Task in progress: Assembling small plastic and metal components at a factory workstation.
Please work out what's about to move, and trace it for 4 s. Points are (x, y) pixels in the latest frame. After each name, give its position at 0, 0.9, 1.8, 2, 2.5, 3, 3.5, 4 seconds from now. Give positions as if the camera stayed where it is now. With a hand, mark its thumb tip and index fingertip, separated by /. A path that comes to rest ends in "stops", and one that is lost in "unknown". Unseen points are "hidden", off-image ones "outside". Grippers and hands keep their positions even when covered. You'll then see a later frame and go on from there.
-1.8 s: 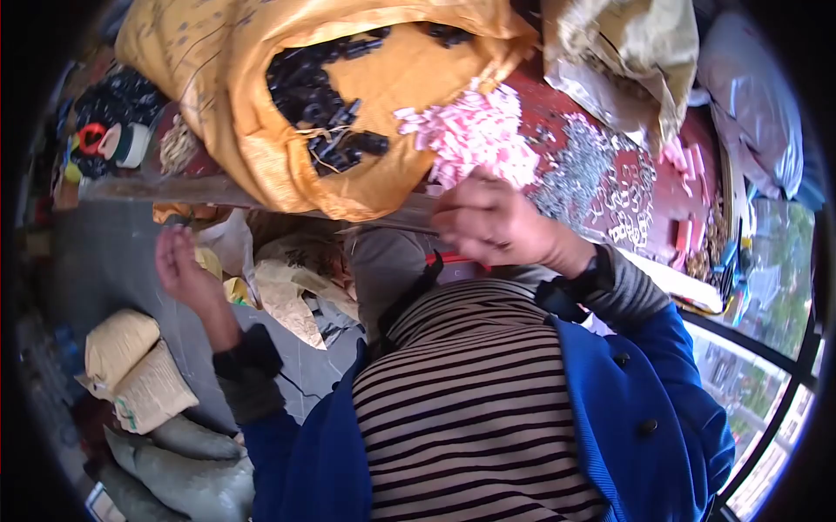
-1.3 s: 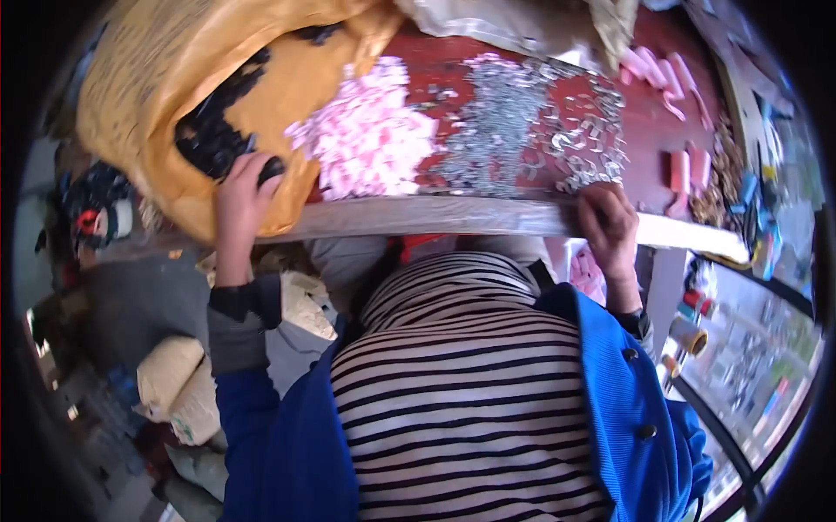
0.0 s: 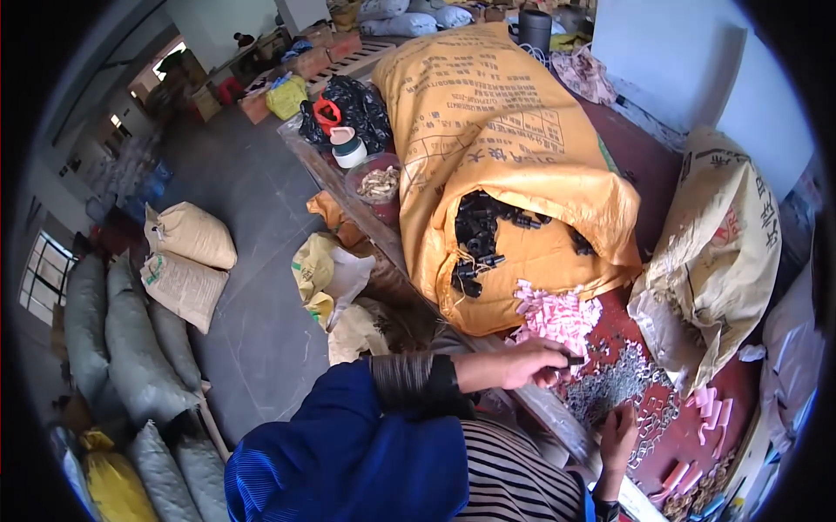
black plastic cylindrical core: (572, 360) (593, 381) (590, 380) (587, 386) (598, 378) (595, 397) stops
small metal clip: hidden (605, 395) (602, 391) (599, 388) (592, 383) (588, 393) (585, 402) hidden
left hand: (565, 361)/(572, 363) (601, 396)/(596, 385) (603, 393)/(594, 390) (605, 396)/(596, 398) (591, 370)/(600, 375) (589, 387)/(595, 393) (586, 390)/(591, 400) (585, 389)/(592, 400)
right hand: (614, 412)/(619, 410) (599, 396)/(595, 397) (600, 396)/(596, 405) (604, 401)/(600, 410) (606, 398)/(624, 380) (590, 402)/(617, 370) (601, 421)/(618, 397) (578, 423)/(592, 405)

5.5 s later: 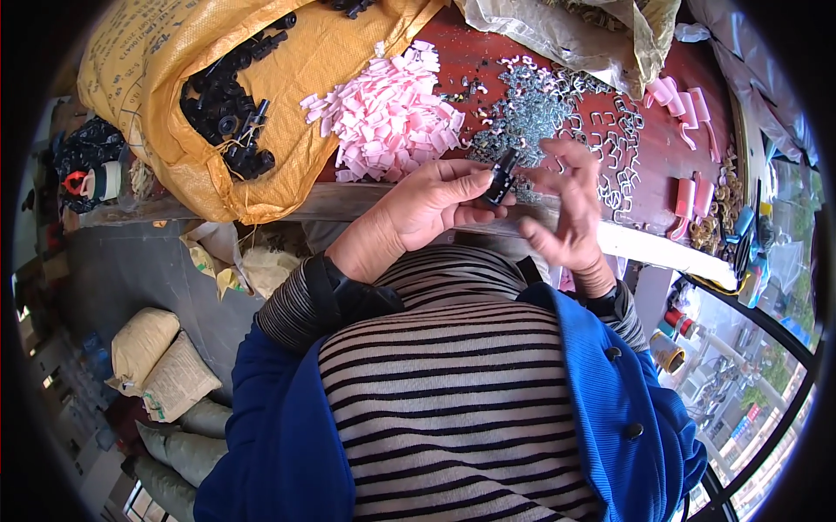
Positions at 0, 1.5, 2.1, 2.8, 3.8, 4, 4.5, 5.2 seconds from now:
black plastic cylindrical core: (502, 177) (563, 157) (571, 144) (565, 159) (527, 151) (491, 153) (492, 178) (491, 209)
left hand: (486, 173)/(505, 178) (555, 151)/(559, 157) (551, 141)/(560, 145) (547, 150)/(558, 147) (510, 152)/(524, 145) (463, 154)/(478, 147) (468, 175)/(490, 178) (472, 194)/(493, 198)
right hand: (523, 218)/(532, 174) (575, 153)/(576, 143) (600, 150)/(589, 157) (584, 166)/(579, 178) (551, 176)/(553, 178) (525, 172)/(527, 177) (526, 198)/(527, 191) (513, 219)/(515, 211)

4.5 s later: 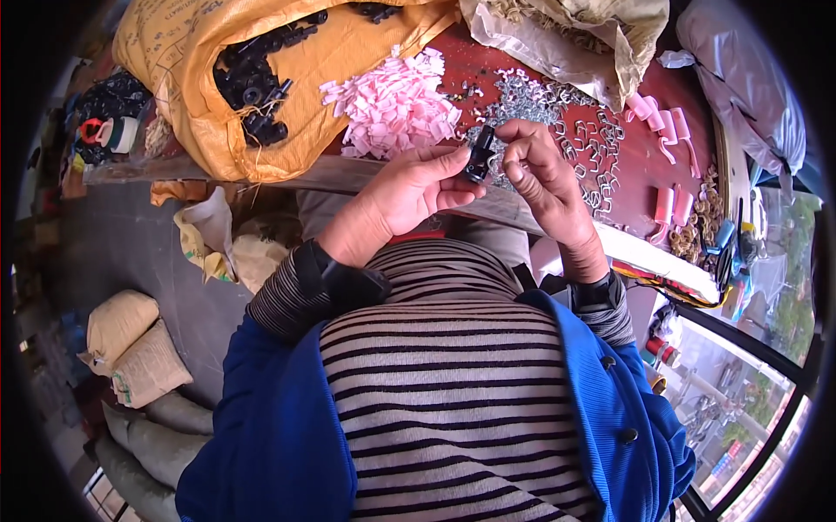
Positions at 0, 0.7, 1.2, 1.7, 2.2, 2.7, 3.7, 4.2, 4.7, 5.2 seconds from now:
black plastic cylindrical core: (479, 154) (477, 180) (461, 165) (409, 124) (393, 111) (386, 112) (435, 130) (437, 154) (438, 168) (425, 168)
beige plastic lever: hidden hidden hidden hidden hidden hidden (436, 133) (431, 157) (447, 163) (425, 157)
left hand: (458, 149)/(477, 156) (461, 166)/(479, 175) (449, 168)/(468, 166) (394, 137)/(404, 125) (383, 118)/(395, 117) (376, 119)/(387, 117) (423, 143)/(438, 135) (422, 151)/(441, 149) (425, 159)/(443, 166) (408, 155)/(427, 164)
right hand: (508, 168)/(509, 165) (497, 190)/(498, 179) (472, 181)/(476, 171) (525, 41)/(532, 37) (531, 26)/(531, 23) (550, 32)/(553, 34) (435, 140)/(437, 138) (445, 153)/(444, 160) (448, 158)/(450, 158) (432, 153)/(435, 154)

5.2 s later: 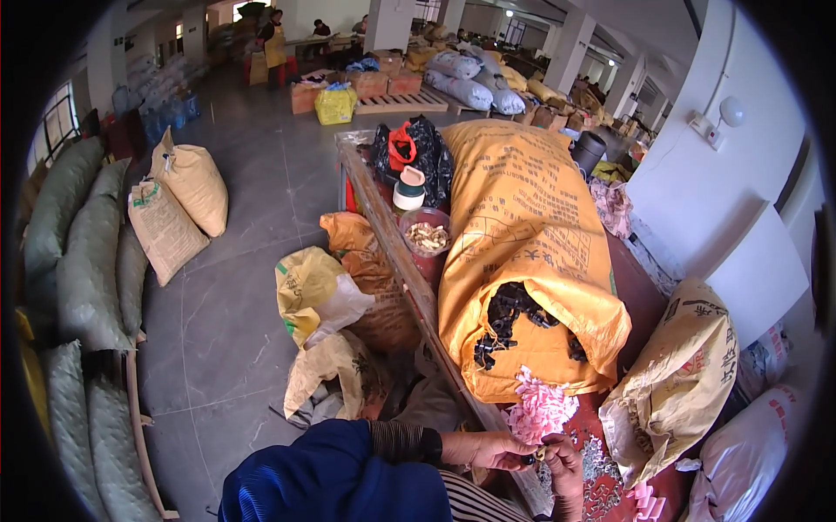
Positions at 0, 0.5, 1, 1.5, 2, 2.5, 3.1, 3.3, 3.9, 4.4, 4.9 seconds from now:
black plastic cylindrical core: (533, 457) (532, 456) (532, 454) (529, 458) (534, 446) (538, 449) (529, 441) (529, 446) (528, 427) stops
beige plastic lever: (541, 453) (539, 455) (540, 450) (538, 453) (548, 443) (539, 454) (526, 444) (527, 449) (525, 432) (525, 425) (523, 425)
left hand: (534, 445)/(534, 456) (534, 445)/(535, 455) (530, 445)/(535, 452) (528, 448)/(533, 457) (526, 438)/(532, 447) (528, 445)/(534, 452) (525, 441)/(530, 445) (525, 440)/(529, 446) (527, 425)/(531, 431) (526, 420)/(531, 424) (522, 423)/(526, 425)
right hand: (548, 454)/(545, 455) (548, 457)/(548, 458) (547, 454)/(547, 453) (546, 451)/(542, 454) (559, 447)/(552, 444) (550, 457)/(546, 455) (565, 483)/(571, 476) (588, 495)/(596, 488) (541, 430)/(545, 420) (549, 417)/(551, 412) (542, 421)/(545, 411)

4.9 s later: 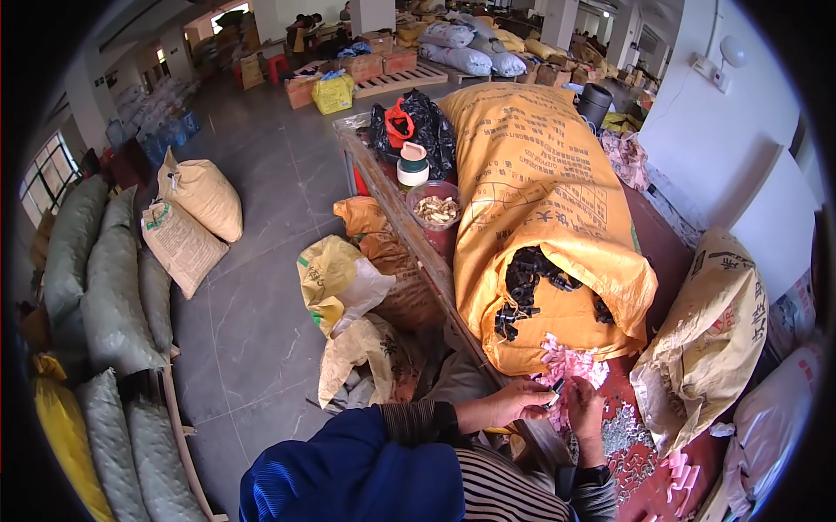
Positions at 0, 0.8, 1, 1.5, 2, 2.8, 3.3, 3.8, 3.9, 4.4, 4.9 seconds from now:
black plastic cylindrical core: (554, 391) (550, 388) (557, 390) (553, 399) (550, 407) (566, 392) (560, 385) (556, 421) (558, 425) (561, 430) (566, 433)
small flat pink plastic piece: hidden (574, 390) (571, 394) (552, 416) hidden hidden hidden hidden hidden hidden hidden
pink cylindrical housing with handle: (674, 461) (674, 461) (674, 461) (674, 461) hidden hidden (680, 467) (556, 428) (559, 429) (560, 431) (566, 438)
left hand: (551, 393)/(555, 395) (545, 388)/(550, 390) (551, 390)/(557, 390) (549, 410)/(556, 411) (549, 396)/(555, 403) (562, 391)/(567, 389) (555, 380)/(559, 385) (552, 422)/(547, 423) (554, 423)/(548, 424) (557, 420)/(562, 417) (562, 426)/(571, 417)
right hand: (572, 388)/(574, 378) (581, 388)/(578, 380) (575, 399)/(572, 388) (552, 422)/(559, 408) (679, 458)/(688, 446) (685, 470)/(691, 464) (702, 469)/(705, 456) (566, 409)/(560, 417) (571, 408)/(562, 421) (558, 439)/(567, 406) (544, 451)/(563, 406)

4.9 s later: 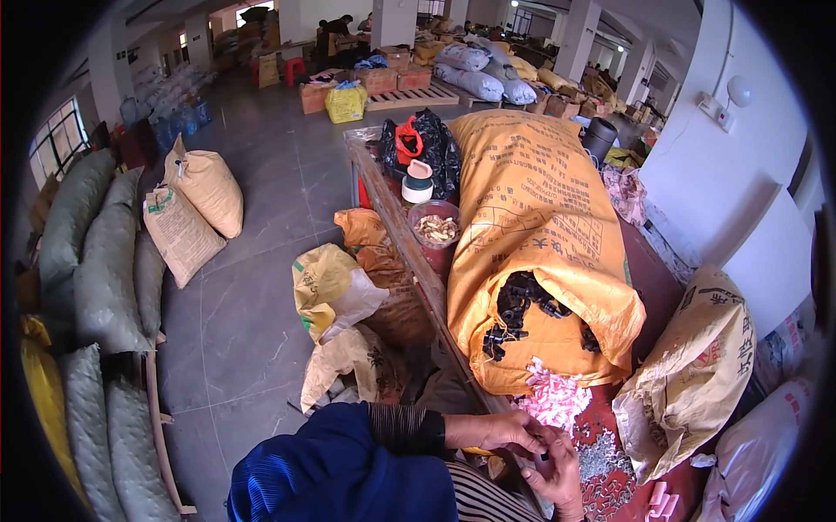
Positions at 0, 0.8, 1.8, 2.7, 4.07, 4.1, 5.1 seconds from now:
black plastic cylindrical core: (543, 457) hidden hidden (566, 493) hidden hidden hidden
pink cylindrical housing with handle: (543, 462) (551, 447) (548, 439) (552, 488) hidden hidden hidden
left hand: (540, 450)/(550, 442) (549, 436)/(558, 428) (547, 431)/(557, 418) (557, 500)/(591, 477) (494, 355)/(492, 352) (493, 354)/(487, 354) (495, 370)/(506, 363)
right hand: (520, 473)/(542, 430) (527, 449)/(554, 415) (531, 446)/(566, 418) (544, 496)/(581, 474) outside outside (575, 492)/(579, 492)

